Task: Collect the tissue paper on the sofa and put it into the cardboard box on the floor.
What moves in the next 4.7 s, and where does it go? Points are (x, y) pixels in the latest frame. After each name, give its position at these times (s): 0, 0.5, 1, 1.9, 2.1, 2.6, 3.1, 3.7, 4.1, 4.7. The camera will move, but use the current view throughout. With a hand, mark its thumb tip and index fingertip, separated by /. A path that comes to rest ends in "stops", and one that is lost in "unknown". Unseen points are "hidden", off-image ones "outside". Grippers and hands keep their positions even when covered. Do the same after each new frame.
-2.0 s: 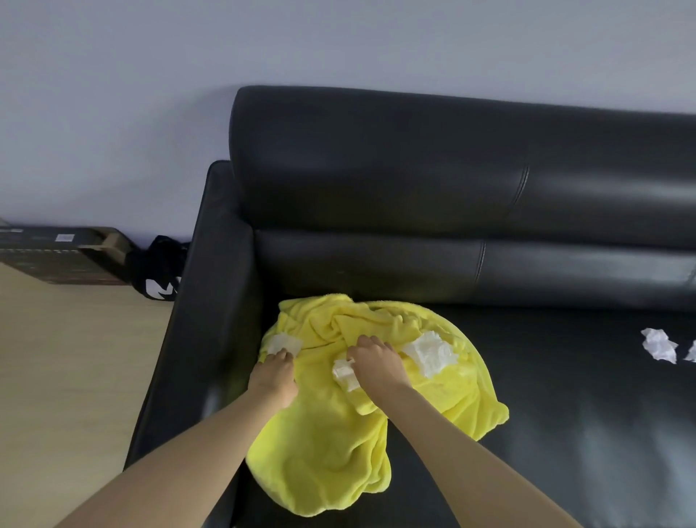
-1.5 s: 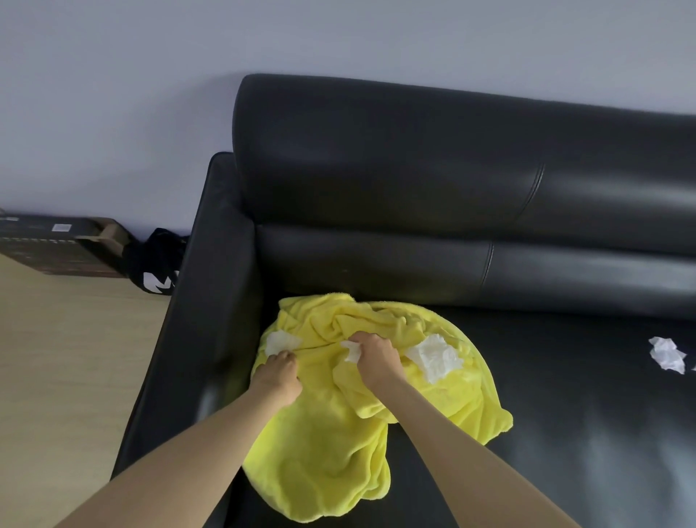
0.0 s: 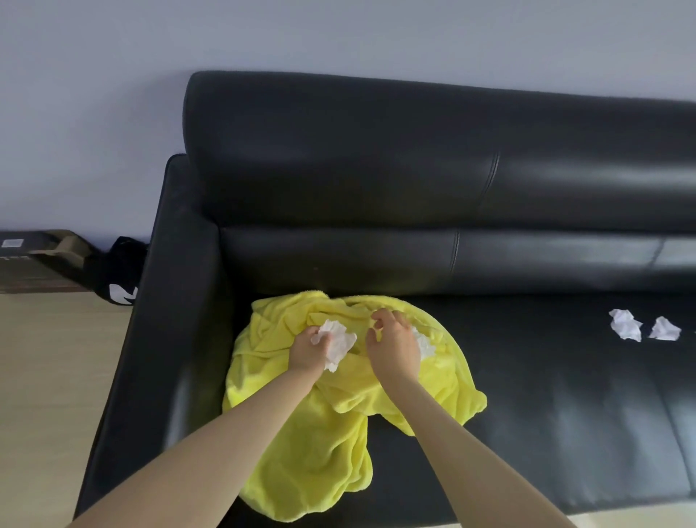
crumpled white tissue: (336, 343) (348, 347) (371, 348) (383, 343) (407, 338) (539, 362) (660, 396) (669, 364) (649, 361) (631, 347)
crumpled white tissue: (423, 345) (406, 350) (406, 314) hidden hidden hidden hidden hidden hidden hidden
left hand: (323, 336)/(330, 338) (332, 330)/(335, 329) (357, 334)/(366, 341) (369, 334)/(380, 329) (395, 324)/(393, 314) (534, 350)/(526, 343) (646, 384)/(624, 371) (652, 353)/(636, 347) (633, 349)/(621, 347) (616, 341)/(602, 337)
right hand: (373, 328)/(375, 312) (403, 354)/(428, 335) (408, 321)/(408, 327) (402, 326)/(410, 323) (418, 317)/(420, 322) (556, 354)/(551, 348) outside outside outside/(681, 366) (671, 350)/(640, 335)

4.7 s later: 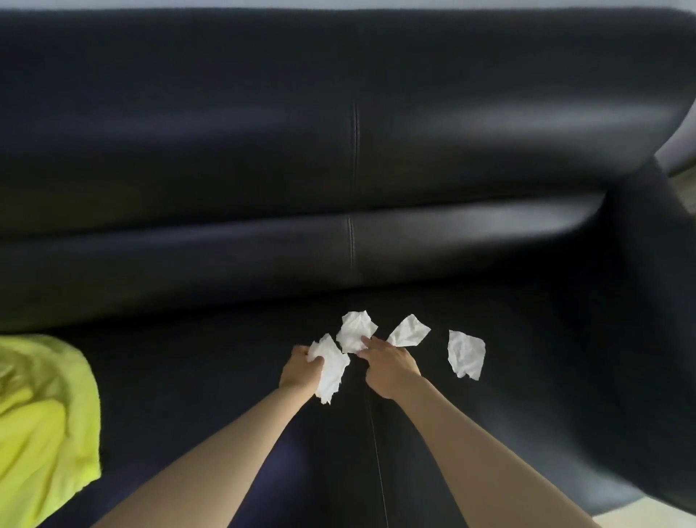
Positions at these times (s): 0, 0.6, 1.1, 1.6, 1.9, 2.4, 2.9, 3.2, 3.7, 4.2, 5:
crumpled white tissue: (329, 367) (341, 345) (347, 340) (358, 345) (362, 344) (355, 354) (356, 348) (378, 342) (396, 333) (409, 342) (429, 337)
crumpled white tissue: (356, 331) (351, 312) hidden hidden hidden hidden hidden hidden hidden hidden hidden
crumpled white tissue: (409, 331) (409, 331) (409, 331) (409, 331) (409, 331) (409, 331) (395, 322) (396, 318) hidden hidden hidden
left hand: (315, 360)/(312, 353) (325, 344)/(323, 335) (332, 335)/(329, 328) (341, 341)/(345, 336) (362, 348)/(342, 337) (342, 356)/(320, 330) (341, 346)/(350, 334) (368, 325)/(367, 329) (374, 339)/(373, 321) (393, 341)/(401, 328) (418, 347)/(385, 312)
right hand: (375, 366)/(357, 346) (380, 337)/(358, 322) (373, 346)/(347, 344) (383, 360)/(357, 364) (390, 365)/(361, 365) (421, 373)/(404, 352) (417, 353)/(402, 329) (422, 348)/(404, 318) (466, 366)/(445, 359) (491, 385)/(472, 360) (477, 351)/(466, 336)

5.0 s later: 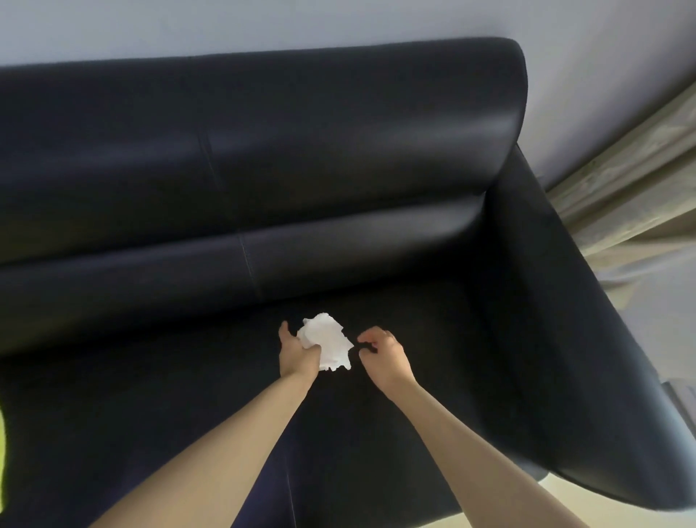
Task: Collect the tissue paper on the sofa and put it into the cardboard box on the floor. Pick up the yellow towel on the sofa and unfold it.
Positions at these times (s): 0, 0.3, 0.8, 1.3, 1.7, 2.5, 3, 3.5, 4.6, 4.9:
crumpled white tissue: (327, 341) (352, 343) (431, 338) (629, 354) outside outside outside outside outside outside
left hand: (315, 352)/(287, 321) (344, 346)/(314, 310) (421, 332)/(391, 298) (606, 345)/(586, 316) outside outside outside (678, 405)/(647, 386) outside outside
right hand: (366, 350)/(359, 337) (359, 342)/(380, 336) (440, 344)/(441, 346) (623, 358)/(617, 355) outside outside outside outside unknown

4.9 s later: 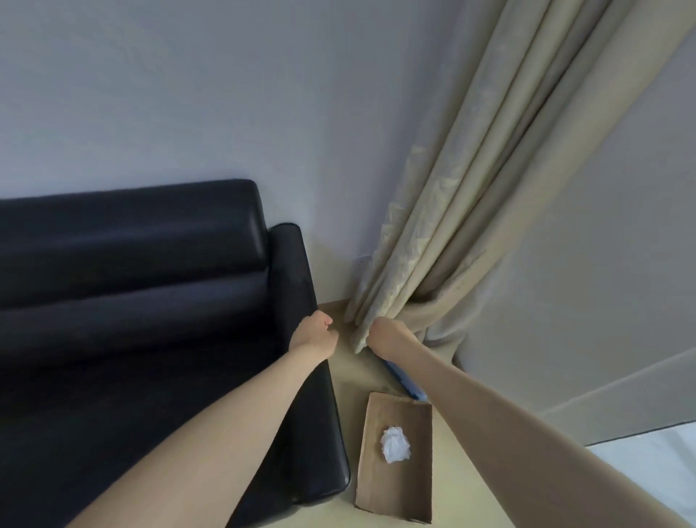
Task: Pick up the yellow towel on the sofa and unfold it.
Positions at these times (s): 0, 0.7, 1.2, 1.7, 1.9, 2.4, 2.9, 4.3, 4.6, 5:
left hand: (329, 329)/(328, 317) (106, 248)/(120, 231) outside outside outside outside outside outside outside outside
right hand: (373, 336)/(375, 339) (169, 225)/(173, 221) (10, 247)/(29, 237) outside outside outside outside outside outside outside

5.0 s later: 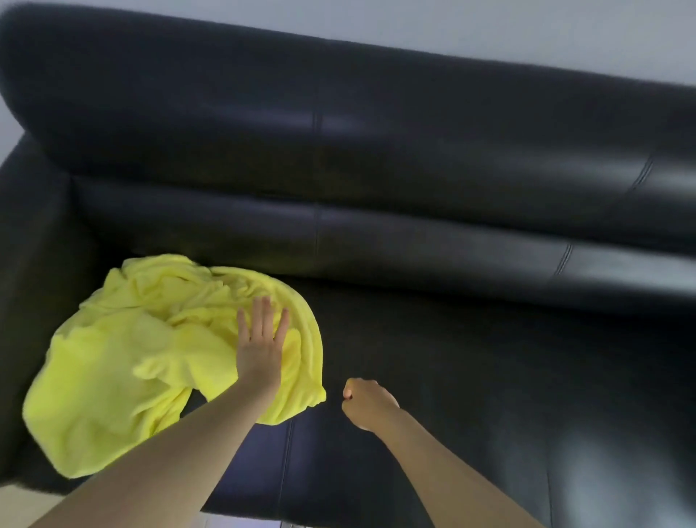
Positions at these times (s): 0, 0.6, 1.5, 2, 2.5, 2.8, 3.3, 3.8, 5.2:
yellow towel: (172, 354) (246, 349) (307, 358) (438, 244) hidden hidden hidden hidden hidden
left hand: (278, 359)/(281, 303) (362, 312)/(341, 283) (430, 340)/(404, 322) (446, 157)/(420, 166) unknown
right hand: (351, 400)/(347, 393) (383, 325)/(393, 306) (457, 319)/(455, 311) outside unknown

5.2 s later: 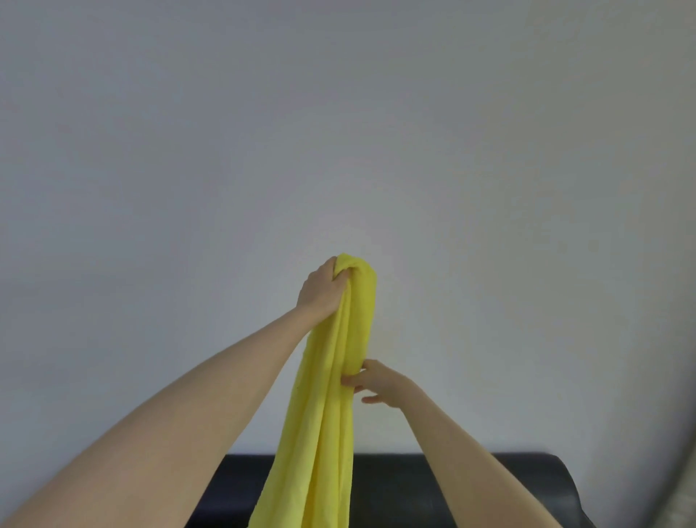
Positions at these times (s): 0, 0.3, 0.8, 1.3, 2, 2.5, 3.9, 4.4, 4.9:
yellow towel: (323, 403) (330, 405) (354, 429) (317, 429) (318, 438) (345, 437) outside hidden hidden
left hand: (344, 267)/(346, 265) (297, 289)/(288, 281) (343, 315)/(343, 323) (304, 272)/(306, 276) (264, 291)/(254, 291) (337, 323)/(340, 331) outside outside unknown
right hand: (339, 381)/(345, 371) (378, 341)/(373, 345) (369, 318)/(377, 329) (368, 416)/(365, 419) (403, 350)/(401, 356) (366, 303)/(373, 299) (551, 492)/outside outside unknown

